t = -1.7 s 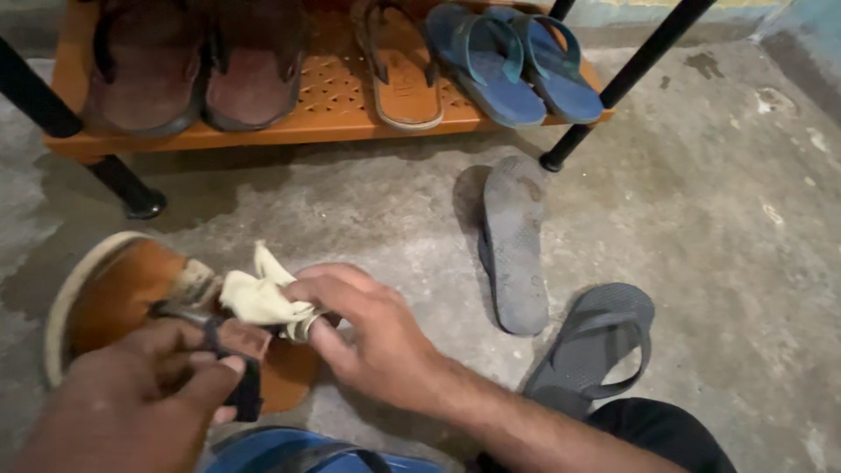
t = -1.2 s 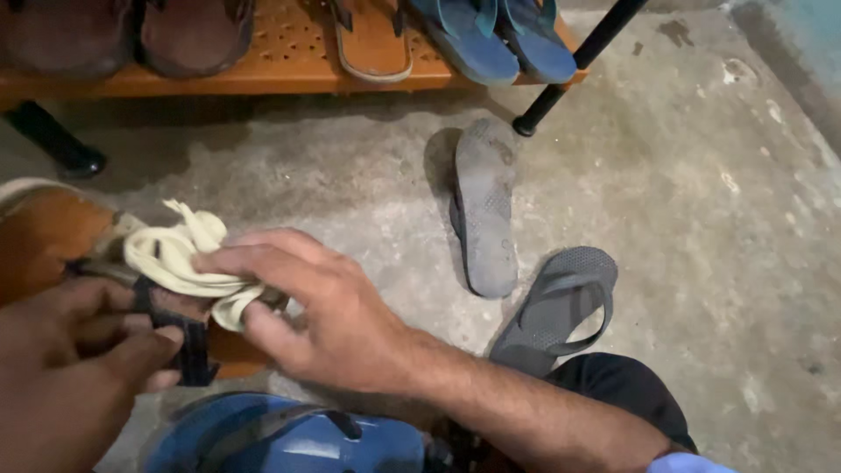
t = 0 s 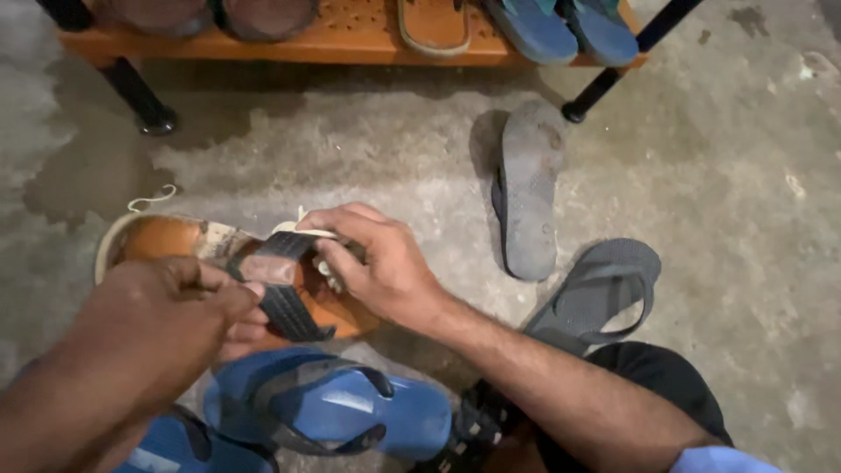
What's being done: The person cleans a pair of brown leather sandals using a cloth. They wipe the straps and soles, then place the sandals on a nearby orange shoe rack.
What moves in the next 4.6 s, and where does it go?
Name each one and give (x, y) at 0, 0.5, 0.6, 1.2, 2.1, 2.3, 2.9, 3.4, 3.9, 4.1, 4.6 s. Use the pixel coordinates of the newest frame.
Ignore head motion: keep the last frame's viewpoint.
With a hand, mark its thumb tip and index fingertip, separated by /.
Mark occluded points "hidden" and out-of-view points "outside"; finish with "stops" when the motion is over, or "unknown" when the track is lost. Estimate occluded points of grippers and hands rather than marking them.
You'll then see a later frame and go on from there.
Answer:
brown leather sandal with black straps: (236, 279) (275, 306) (282, 307) (258, 338) (251, 332) (256, 326) (221, 316) (233, 306) (232, 294) (220, 291) (197, 278)
cream cloth: (305, 239) (300, 226) (303, 229) (353, 250) (301, 282) (344, 263) (333, 280) (341, 274) (304, 290) (330, 293) (335, 277)
left hand: (250, 294)/(249, 305) (266, 343)/(241, 290) (262, 346)/(233, 304) (204, 331)/(186, 307) (216, 328)/(193, 311) (206, 331)/(183, 314) (199, 329)/(197, 291) (212, 324)/(215, 280) (208, 332)/(216, 282) (190, 315)/(208, 279) (195, 298)/(206, 275)
right hand: (323, 247)/(308, 223) (322, 244)/(307, 221) (320, 250)/(302, 227) (356, 254)/(351, 242) (340, 313)/(304, 299) (368, 271)/(344, 254) (330, 302)/(327, 246) (347, 291)/(345, 255) (309, 316)/(303, 291) (336, 303)/(344, 282) (334, 274)/(341, 242)

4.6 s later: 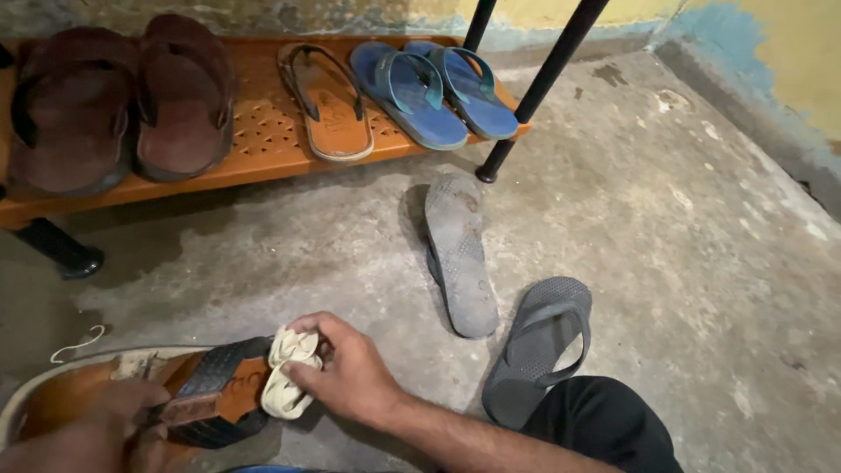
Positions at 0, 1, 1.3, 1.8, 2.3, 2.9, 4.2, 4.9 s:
brown leather sandal with black straps: (151, 401) (137, 369) (151, 364) (163, 375) (144, 372) (159, 378) (200, 365) (192, 384)
cream cloth: (292, 372) (260, 381) (266, 391) (264, 373) (246, 414) (203, 397) (263, 369) (267, 419)
left hand: (152, 423)/(161, 395) (166, 398)/(153, 385) (159, 393)/(108, 362) (180, 394)/(169, 365) (177, 406)/(170, 371) (158, 438)/(165, 419) (195, 430)/(209, 376) (162, 441)/(169, 365)
right hand: (290, 370)/(294, 335) (259, 360)/(240, 331) (264, 379)/(220, 358) (281, 362)/(213, 329) (226, 415)/(213, 387) (248, 448)/(186, 419) (266, 342)/(251, 320) (242, 418)/(242, 394)

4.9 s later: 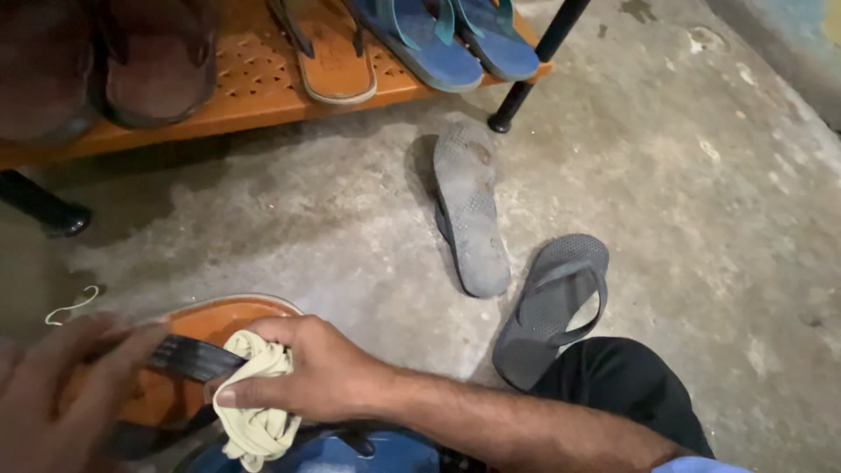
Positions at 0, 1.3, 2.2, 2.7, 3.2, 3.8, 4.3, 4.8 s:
brown leather sandal with black straps: (171, 361) (114, 397) (93, 438) (88, 408) (169, 319) (257, 272) (247, 303) (245, 313)
cream cloth: (256, 398) (212, 392) (254, 398) (235, 403) (283, 332) (327, 283) (322, 301) (322, 305)
orange shoe rack with black legs: (256, 63) (256, 63) (256, 63) (256, 63) (256, 63) (256, 63) (231, 41) (230, 42)
left hand: (144, 419)/(145, 340) (160, 460)/(176, 422) outside/(150, 452) (179, 451)/(178, 414) (198, 370)/(222, 319) outside outside outside
right hand: (227, 399)/(228, 372) (227, 404)/(210, 365) (257, 399)/(232, 376) (219, 469)/(184, 373) (256, 362)/(260, 335) (312, 299)/(310, 274) (307, 314)/(307, 290) (309, 318)/(304, 294)

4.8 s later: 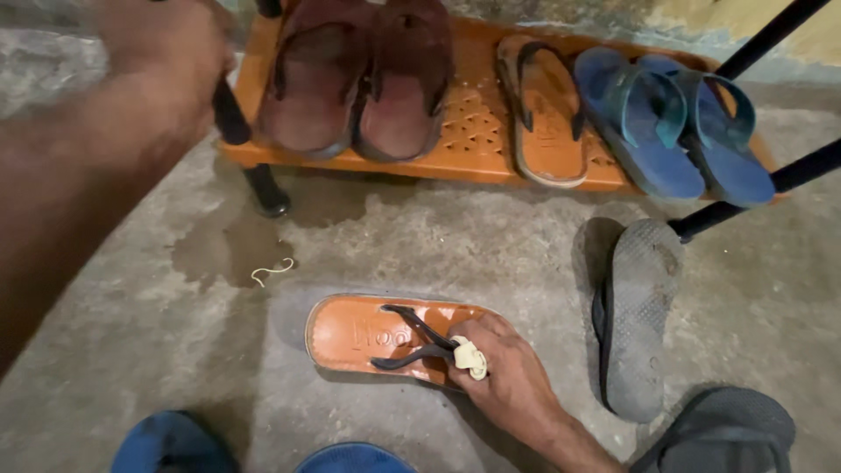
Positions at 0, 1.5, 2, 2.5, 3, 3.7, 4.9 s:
brown leather sandal with black straps: (401, 339) (405, 341) (423, 345) (397, 352) (373, 357) (315, 389) (132, 278)
cream cloth: (469, 357) (461, 349) (491, 357) (463, 359) (437, 364) (383, 400) (407, 337)
orange shoe rack with black legs: (489, 112) (419, 110) (424, 104) (428, 111) (442, 117) stops
left hand: outside/(193, 3) outside/(70, 9) outside/(65, 25) outside/(66, 28) (66, 363)/(22, 372) (281, 370)/(285, 378) (239, 273)/(262, 289)
right hand: (454, 365)/(456, 340) (449, 358)/(453, 341) (467, 362)/(473, 342) (441, 370)/(447, 342) (410, 377)/(422, 341) (349, 419)/(358, 372) (418, 351)/(401, 304)

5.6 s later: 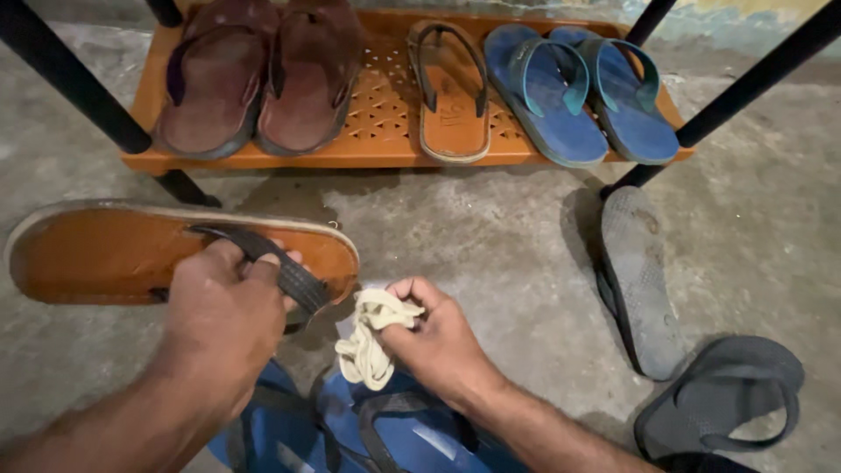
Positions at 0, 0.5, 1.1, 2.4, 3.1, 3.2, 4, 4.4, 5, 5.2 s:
brown leather sandal with black straps: (181, 256) (214, 261) (186, 236) (264, 319) (335, 319) (328, 313) (316, 329) (320, 344) (336, 345) (325, 332)
cream cloth: (373, 335) (354, 332) (341, 340) (388, 346) (375, 355) (376, 336) (420, 291) (376, 372) (391, 339) (378, 353)
left hand: (276, 253)/(290, 255) (298, 274)/(312, 259) (280, 253)/(293, 237) (360, 364)/(371, 336) (340, 387)/(323, 353) (344, 368)/(323, 344) (346, 306)/(325, 307) (360, 343)/(338, 323) (366, 342)/(341, 312) (350, 332)/(335, 326)
right hand: (379, 325)/(378, 306) (356, 332)/(356, 306) (349, 345)/(342, 314) (375, 358)/(369, 313) (373, 363)/(357, 317) (389, 345)/(366, 299) (423, 301)/(436, 266) (390, 379)/(359, 346) (387, 338)/(383, 302) (388, 363)/(379, 341)

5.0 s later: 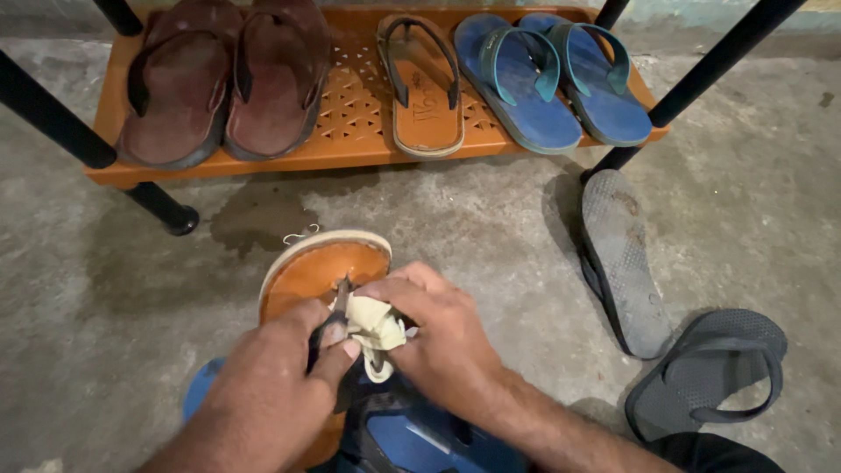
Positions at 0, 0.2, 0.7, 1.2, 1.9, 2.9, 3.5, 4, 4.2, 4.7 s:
brown leather sandal with black straps: (319, 342) (308, 329) (304, 341) (287, 340) (313, 279) (287, 266) (288, 269) (291, 268) (281, 272) (272, 277)
cream cloth: (374, 332) (363, 347) (365, 332) (354, 289) (374, 253) (379, 273) (383, 313) (368, 279) (391, 313) (382, 307)
left hand: (350, 337)/(324, 308) (333, 327)/(318, 322) (325, 337)/(309, 333) (344, 347)/(336, 337) (333, 241)/(332, 270) (331, 287)/(330, 307) (319, 300)/(313, 299) (338, 293)/(311, 308) (313, 310)/(303, 323) (305, 296)/(283, 305)
right hand: (371, 331)/(364, 295) (373, 356)/(363, 335) (369, 329)/(359, 295) (381, 313)/(368, 288) (395, 289)/(384, 257) (384, 292)/(377, 271) (392, 303)/(384, 286) (383, 295)/(376, 275) (396, 305)/(383, 289) (392, 349)/(380, 291)

